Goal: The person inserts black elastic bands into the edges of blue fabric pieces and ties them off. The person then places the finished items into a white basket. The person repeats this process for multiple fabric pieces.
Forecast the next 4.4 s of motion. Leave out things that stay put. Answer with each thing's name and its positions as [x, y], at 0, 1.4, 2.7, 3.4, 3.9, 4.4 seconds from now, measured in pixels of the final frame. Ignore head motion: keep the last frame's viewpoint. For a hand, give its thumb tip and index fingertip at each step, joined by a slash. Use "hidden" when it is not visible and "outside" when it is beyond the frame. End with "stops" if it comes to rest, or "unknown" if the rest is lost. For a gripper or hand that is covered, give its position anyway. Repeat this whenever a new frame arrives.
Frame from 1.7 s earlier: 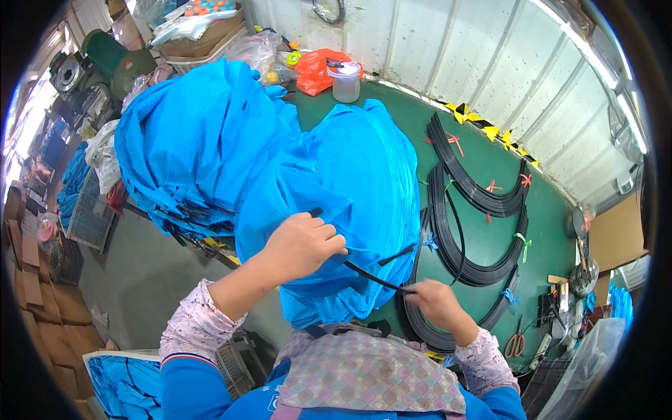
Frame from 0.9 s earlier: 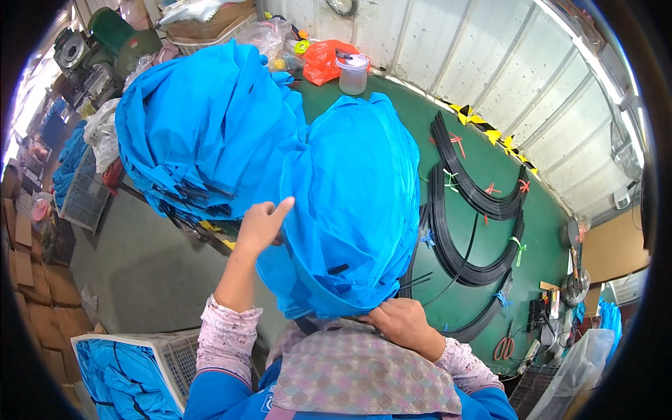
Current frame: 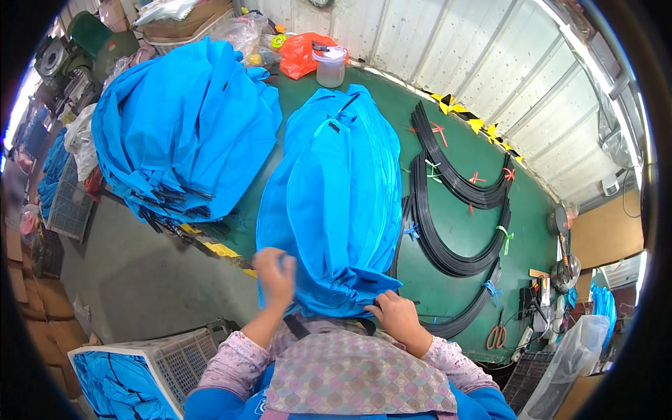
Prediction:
blue fabric cover: [320, 210] [190, 180] [166, 121] stops
blue fabric cover: hidden hidden [326, 197] [326, 207] [328, 208] [329, 212]
long black flexible strip: hidden hidden hidden [425, 364] [524, 351] [506, 322]
left hand: [289, 260]/[283, 259] [178, 244]/[127, 179] [301, 283]/[299, 287] [325, 277]/[324, 264] [331, 279]/[331, 259] [348, 293]/[351, 274]
right hand: [366, 312]/[380, 306] [300, 238]/[297, 209] [380, 309]/[402, 292] [405, 347]/[411, 331] [442, 379]/[435, 366] [418, 337]/[413, 323]

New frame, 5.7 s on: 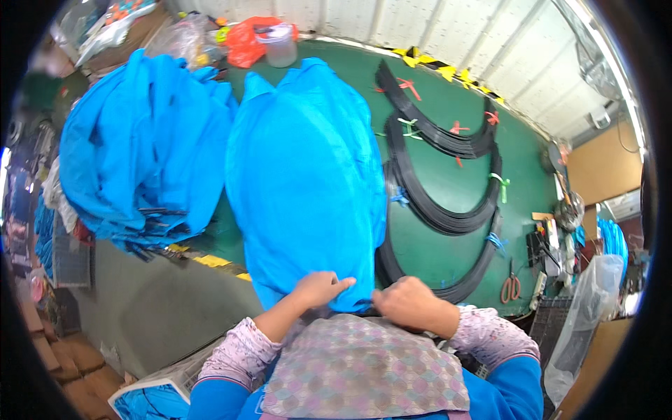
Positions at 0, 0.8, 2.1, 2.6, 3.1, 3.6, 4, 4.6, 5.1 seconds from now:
blue fabric cover: [302, 194] [285, 173] [276, 186] [283, 216] [292, 195] [308, 188] [297, 183] [311, 157] [311, 161]
medium black flexible strip: hidden hidden [429, 304] [455, 278] [426, 292] [391, 270] hidden hidden hidden
left hand: [353, 283]/[332, 291] [332, 230]/[323, 234] [336, 215]/[332, 234] [261, 166]/[254, 189] [268, 178]/[257, 206] [314, 228]/[302, 253] [265, 215]/[262, 212] [379, 210]/[370, 199] [357, 197]/[345, 189]
right hand: [380, 311]/[384, 303] [422, 218]/[424, 207] [409, 309]/[409, 295] [410, 302]/[414, 299] [381, 306]/[392, 305] [371, 271]/[382, 256] [380, 261]/[376, 251] [420, 147]/[430, 134] [433, 149]/[432, 140]

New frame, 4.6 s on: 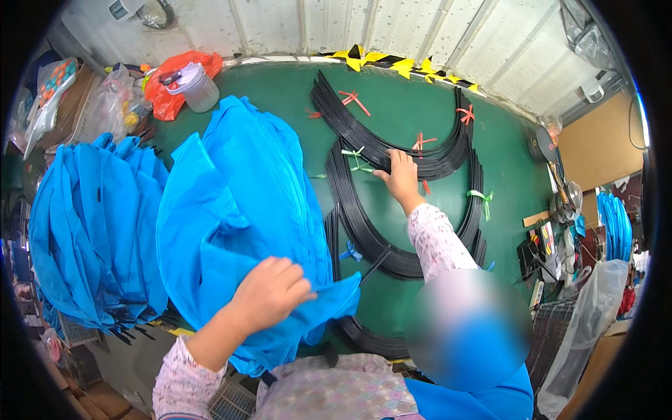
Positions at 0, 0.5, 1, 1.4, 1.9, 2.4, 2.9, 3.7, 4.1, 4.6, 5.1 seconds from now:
blue fabric cover: [226, 252] [226, 256] [217, 269] [214, 278] [207, 292] [209, 318] [208, 305] [249, 267] [252, 274] [121, 359] [219, 257]
short black flexible strip: hidden [390, 183] [382, 337] [367, 346] [373, 349] [368, 348] [355, 362] hidden hidden hidden hidden
left hand: [312, 299]/[297, 292] [284, 289]/[267, 285] [221, 293]/[229, 282] [225, 322]/[228, 313] [295, 370]/[277, 369] [292, 385]/[277, 382] [193, 346]/[198, 357] [247, 329]/[251, 343] [212, 313]/[222, 307] outside [226, 329]/[212, 314]
right hand: [377, 175]/[387, 157] [383, 196]/[379, 186] [361, 339]/[356, 331] [335, 347]/[341, 341] [322, 362]/[324, 356] [336, 368]/[337, 363] [292, 384]/[306, 381] [338, 366]/[346, 358] [284, 370]/[268, 347] [242, 320]/[218, 301] [228, 310]/[203, 276]

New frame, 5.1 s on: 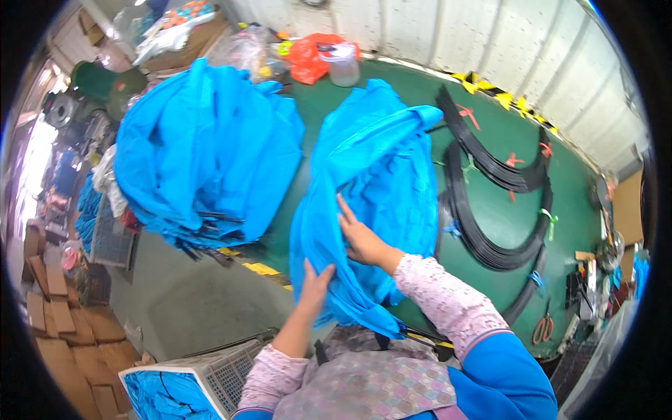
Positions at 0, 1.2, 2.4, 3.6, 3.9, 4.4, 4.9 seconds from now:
blue fabric cover: [336, 205] [177, 97] [196, 147] stops
blue fabric cover: hidden [347, 207] [362, 216] [348, 222] [343, 220] [368, 221] [401, 185]
long black flexible strip: hidden hidden [463, 338] [455, 312] [440, 299] [419, 343] [391, 300]
left hand: [331, 261]/[311, 251] [148, 157]/[149, 150] [337, 305]/[333, 297] [333, 277]/[334, 293] [329, 282]/[343, 289] [406, 329]/[389, 331] [374, 273]/[356, 276]
right hand: [336, 247]/[330, 208] [343, 310]/[337, 276] [448, 325]/[453, 314] [404, 327]/[406, 322] [439, 307]/[446, 300] [446, 348]/[449, 345] [453, 250]/[464, 241]

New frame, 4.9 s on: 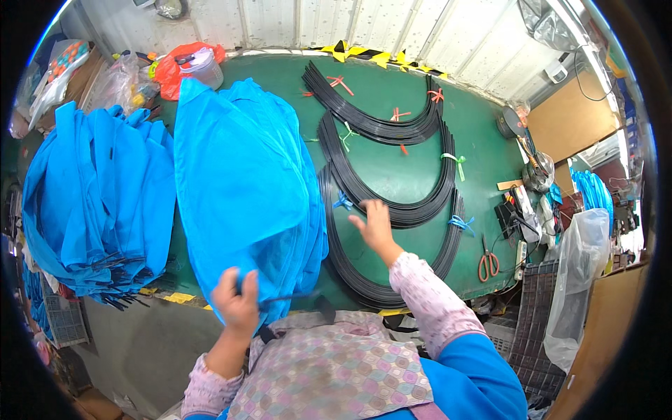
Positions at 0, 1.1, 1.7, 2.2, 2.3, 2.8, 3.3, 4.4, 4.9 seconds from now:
blue fabric cover: [239, 184] [211, 189] [185, 211] [219, 259] [218, 257] [211, 252] [223, 244] [248, 172] [251, 178]
long black flexible strip: [289, 297] [303, 206] [271, 247] hidden hidden hidden hidden hidden hidden
medium black flexible strip: hidden [403, 347] [371, 342] [402, 312] [401, 317] [369, 313] [312, 302] hidden hidden
left hand: [258, 278]/[246, 286] [250, 221]/[255, 226] [226, 233]/[233, 254] [204, 217]/[201, 239] [203, 207]/[202, 230] [237, 265]/[231, 277] [225, 262]/[223, 284] [301, 242]/[299, 238] [289, 240]/[283, 234]
right hand: [349, 222]/[358, 208] [393, 348]/[386, 331] [362, 351]/[359, 339] [351, 341]/[349, 335] [350, 344]/[349, 337] [317, 339]/[318, 327] [296, 295]/[302, 285] [354, 137]/[361, 126] [368, 139]/[365, 125]

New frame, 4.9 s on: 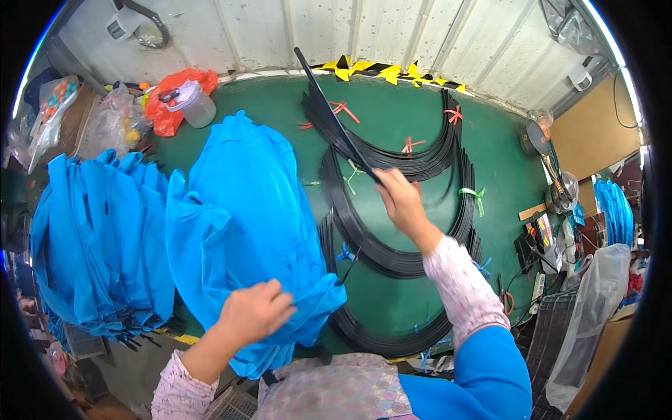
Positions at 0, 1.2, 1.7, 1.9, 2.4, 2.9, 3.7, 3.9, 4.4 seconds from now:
blue fabric cover: [236, 273] [225, 283] [228, 300] [232, 298] [233, 275] [263, 271] [207, 278] [262, 260] [145, 253]
short black flexible strip: [383, 184] [363, 339] [366, 353] [355, 361] hidden hidden hidden hidden hidden
left hand: [288, 311]/[281, 306] [268, 352]/[269, 350] [164, 305]/[150, 304] [168, 306]/[178, 314] [195, 345]/[201, 360] [227, 314]/[237, 313] [192, 343]/[158, 313] [243, 332]/[237, 320] [99, 328]/[95, 298]
right hand: [378, 189]/[375, 174] [341, 352]/[341, 343] [319, 374]/[323, 372] [300, 370]/[307, 368] [339, 382]/[343, 378] [285, 360]/[272, 341] [262, 311]/[248, 282] [245, 305]/[239, 273] [183, 336]/[151, 313]

